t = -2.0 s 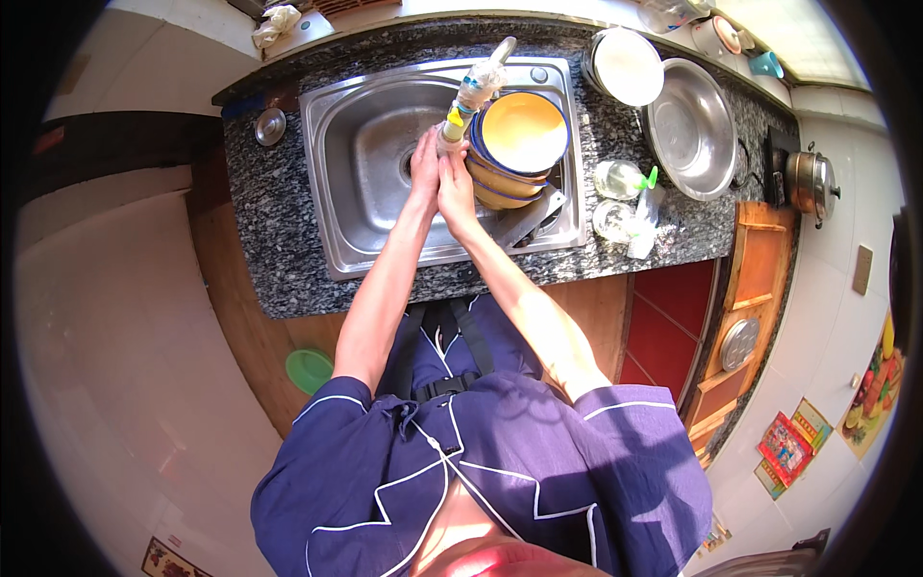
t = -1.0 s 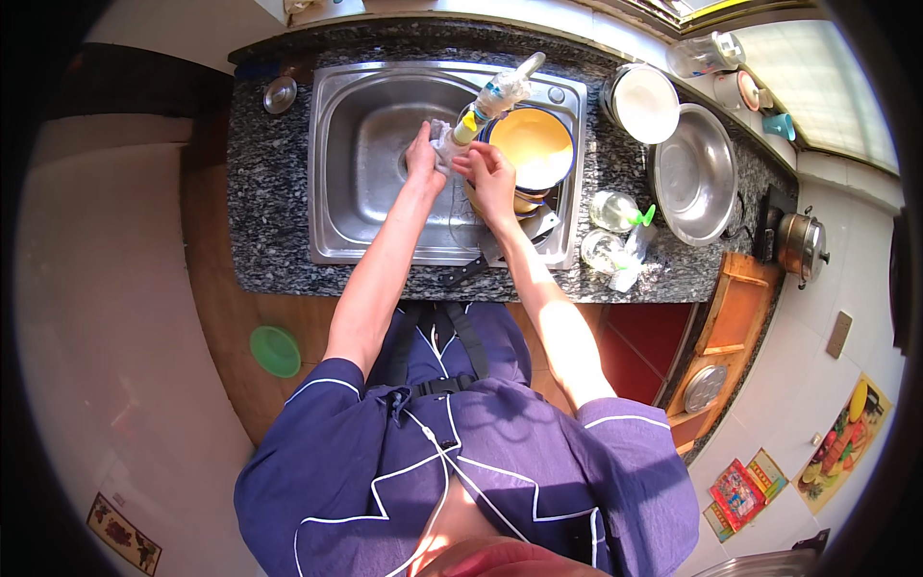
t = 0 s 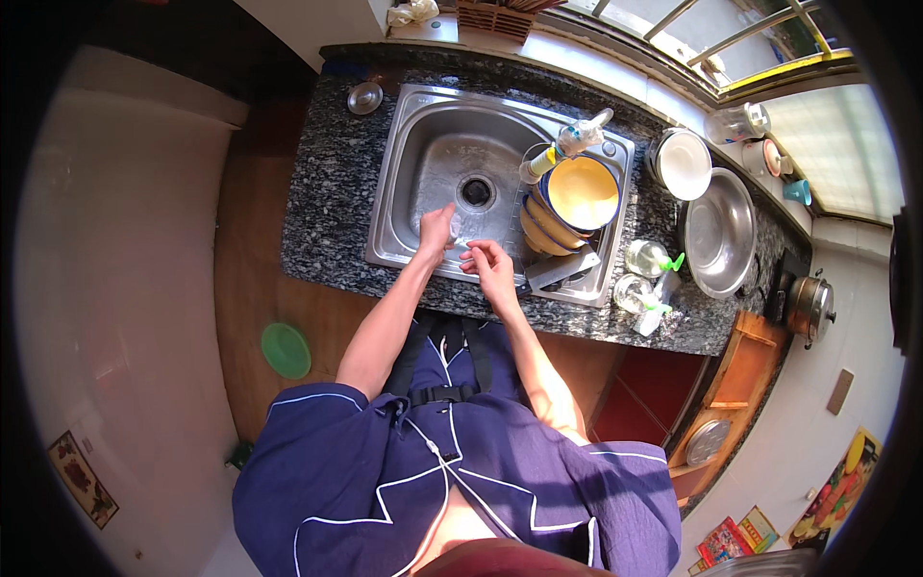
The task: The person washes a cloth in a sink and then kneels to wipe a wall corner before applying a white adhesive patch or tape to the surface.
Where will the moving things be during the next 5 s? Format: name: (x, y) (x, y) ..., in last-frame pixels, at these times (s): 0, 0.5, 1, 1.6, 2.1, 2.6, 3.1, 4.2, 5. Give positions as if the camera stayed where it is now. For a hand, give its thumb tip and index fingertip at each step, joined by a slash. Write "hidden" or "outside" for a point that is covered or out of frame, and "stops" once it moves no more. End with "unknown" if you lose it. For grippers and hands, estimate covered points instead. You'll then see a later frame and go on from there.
small white cloth: (457, 239) (427, 240) (373, 262) (291, 349) (245, 364) (216, 356) (223, 358) (237, 375) (226, 361)
left hand: (452, 206)/(456, 219) (422, 231)/(427, 223) (356, 266)/(358, 257) (288, 356)/(291, 362) (236, 372)/(243, 378) (221, 376)/(228, 375) (209, 364)/(215, 364) (222, 383)/(218, 381) (230, 379)/(225, 376)
right hand: (474, 248)/(469, 244) (432, 247)/(438, 239) (385, 267)/(388, 257) (301, 349)/(303, 336) (253, 360)/(259, 360) (210, 341)/(211, 340) (213, 336)/(216, 328) (230, 346)/(238, 344) (224, 350)/(221, 332)

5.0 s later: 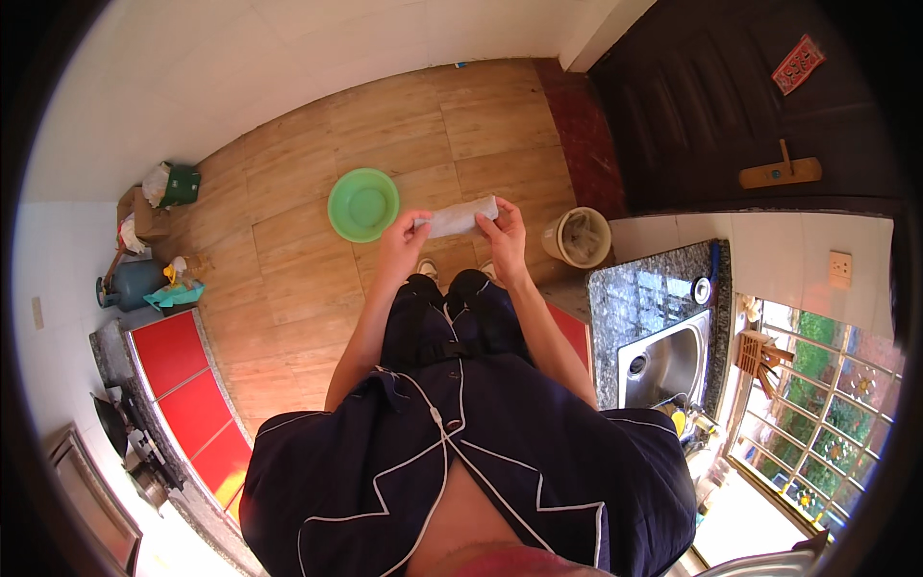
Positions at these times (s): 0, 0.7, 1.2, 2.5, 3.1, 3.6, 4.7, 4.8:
small white cloth: (456, 218) (416, 243) (425, 231) (562, 88) (569, 54) (572, 38) (564, 34) (564, 33)
left hand: (430, 228)/(427, 216) (401, 261)/(394, 253) (420, 236)/(419, 226) (562, 91)/(557, 81) (563, 56)/(559, 51) (570, 36)/(567, 35) (560, 36)/(562, 31) (561, 35)/(562, 31)
right hand: (480, 217)/(492, 200) (426, 246)/(426, 227) (435, 230)/(441, 222) (575, 94)/(577, 94) (580, 59)/(583, 58) (581, 43)/(582, 41) (566, 37)/(568, 35) (566, 36)/(568, 34)

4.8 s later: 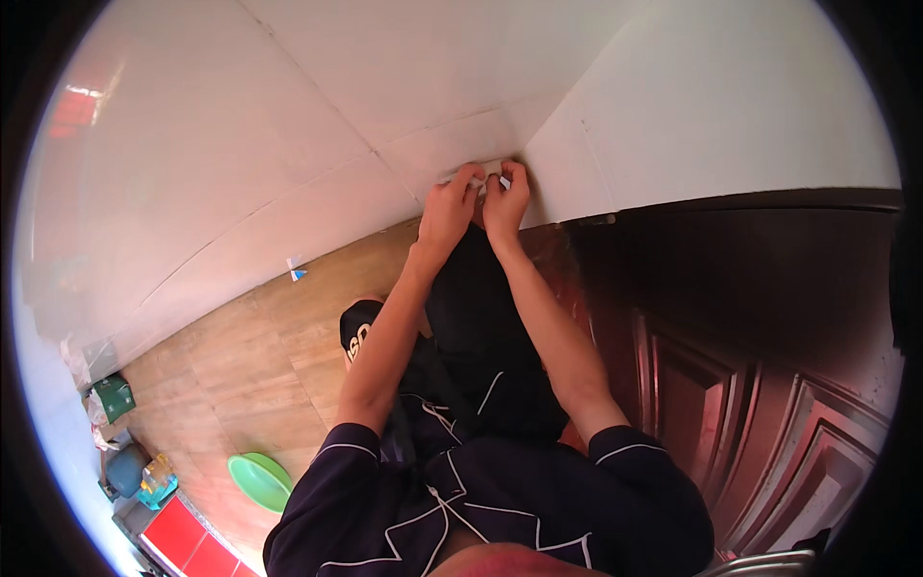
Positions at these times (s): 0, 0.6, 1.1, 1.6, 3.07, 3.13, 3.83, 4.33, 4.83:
small white cloth: (485, 170) (409, 175) (355, 209) (294, 205) (277, 205) (264, 209) (288, 229) (318, 233) (318, 233)
left hand: (474, 187)/(477, 171) (396, 197)/(385, 187) (347, 219)/(335, 217) (284, 219)/(267, 217) (263, 234)/(244, 237) (247, 228)/(226, 231) (283, 238)/(269, 237) (294, 268)/(294, 269) (300, 236)/(314, 245)
right hand: (492, 176)/(499, 167) (425, 179)/(436, 173) (377, 205)/(380, 200) (325, 199)/(325, 190) (320, 211)/(324, 201) (307, 204)/(312, 194) (315, 222)/(311, 218) (335, 225)/(338, 233) (328, 227)/(320, 235)

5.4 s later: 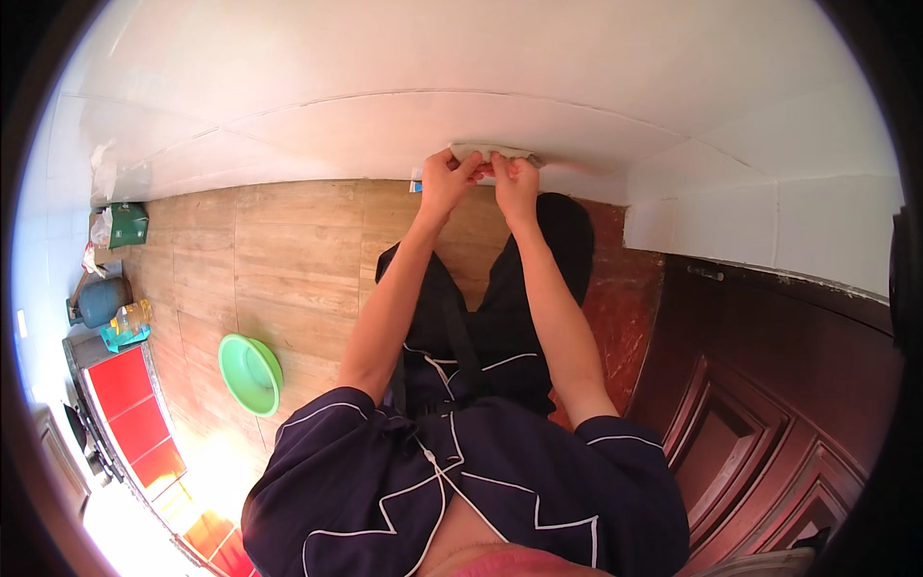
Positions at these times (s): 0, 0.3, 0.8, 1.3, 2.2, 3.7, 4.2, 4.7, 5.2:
small white cloth: (487, 154) (482, 154) (460, 144) (426, 139) (368, 131) (302, 140) (402, 152) (497, 159) (573, 138)
left hand: (479, 154)/(480, 162) (469, 153)/(471, 163) (441, 142)/(446, 156) (403, 139)/(409, 155) (344, 132)/(351, 148) (278, 139)/(291, 152) (378, 145)/(377, 164) (479, 152)/(471, 169) (550, 132)/(534, 151)
right hand: (495, 155)/(491, 167) (489, 157)/(489, 166) (472, 146)/(468, 153) (437, 143)/(433, 153) (378, 134)/(374, 145) (315, 141)/(316, 150) (412, 150)/(410, 159) (512, 156)/(508, 163) (591, 149)/(579, 156)

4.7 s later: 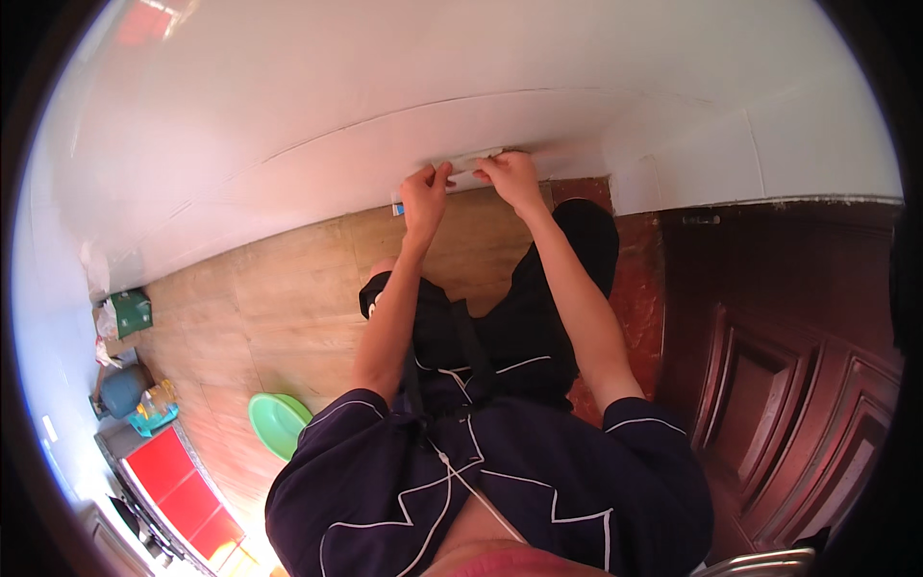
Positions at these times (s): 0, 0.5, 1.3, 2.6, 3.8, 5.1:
small white cloth: (466, 164) (531, 124) (470, 166) (537, 162) (387, 190) (265, 529)
left hand: (447, 163)/(444, 180) (507, 126)/(497, 148) (457, 164)/(459, 177) (522, 158)/(523, 175) (368, 210)/(382, 219) (243, 529)/(262, 516)
right hand: (479, 158)/(478, 166) (552, 130)/(542, 141) (487, 160)/(486, 165) (552, 155)/(551, 149) (394, 185)/(388, 195) (277, 541)/(277, 529)

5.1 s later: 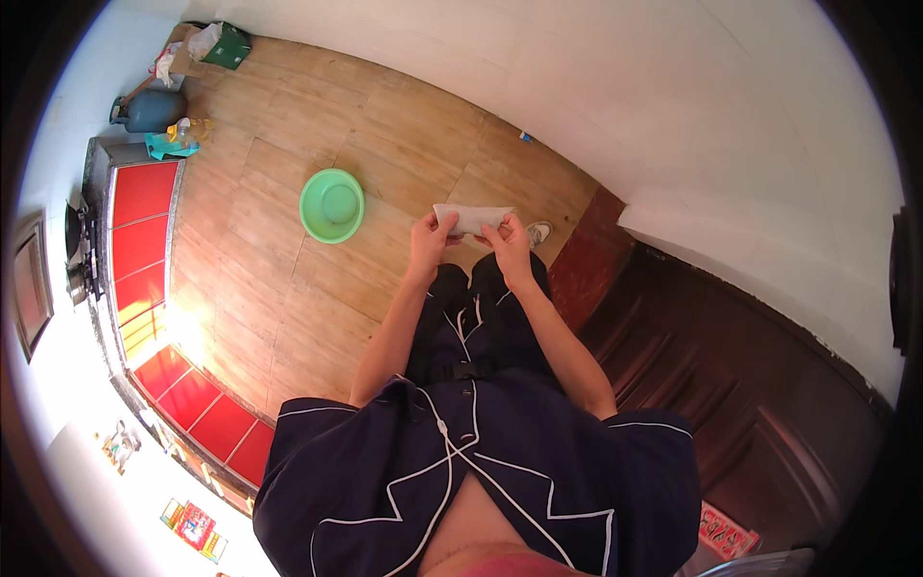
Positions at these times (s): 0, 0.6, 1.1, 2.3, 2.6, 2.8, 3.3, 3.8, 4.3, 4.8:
small white cloth: (472, 219) (424, 198) (390, 165) (330, 177) (336, 165) (344, 153) (338, 153) (356, 185) (366, 163) (434, 127)
left hand: (453, 214)/(456, 216) (405, 194)/(411, 194) (374, 160)/(381, 161) (318, 169)/(325, 172) (326, 159)/(332, 157) (333, 148)/(339, 147) (327, 150)/(332, 150) (342, 181)/(347, 181) (355, 164)/(359, 158) (429, 122)/(425, 123)
right hand: (487, 225)/(489, 220) (440, 204)/(444, 198) (408, 167)/(412, 164) (345, 181)/(351, 181) (350, 173)/(356, 174) (356, 163)/(362, 164) (349, 160)/(355, 161) (368, 195)/(373, 196) (378, 172)/(383, 173) (442, 134)/(444, 137)

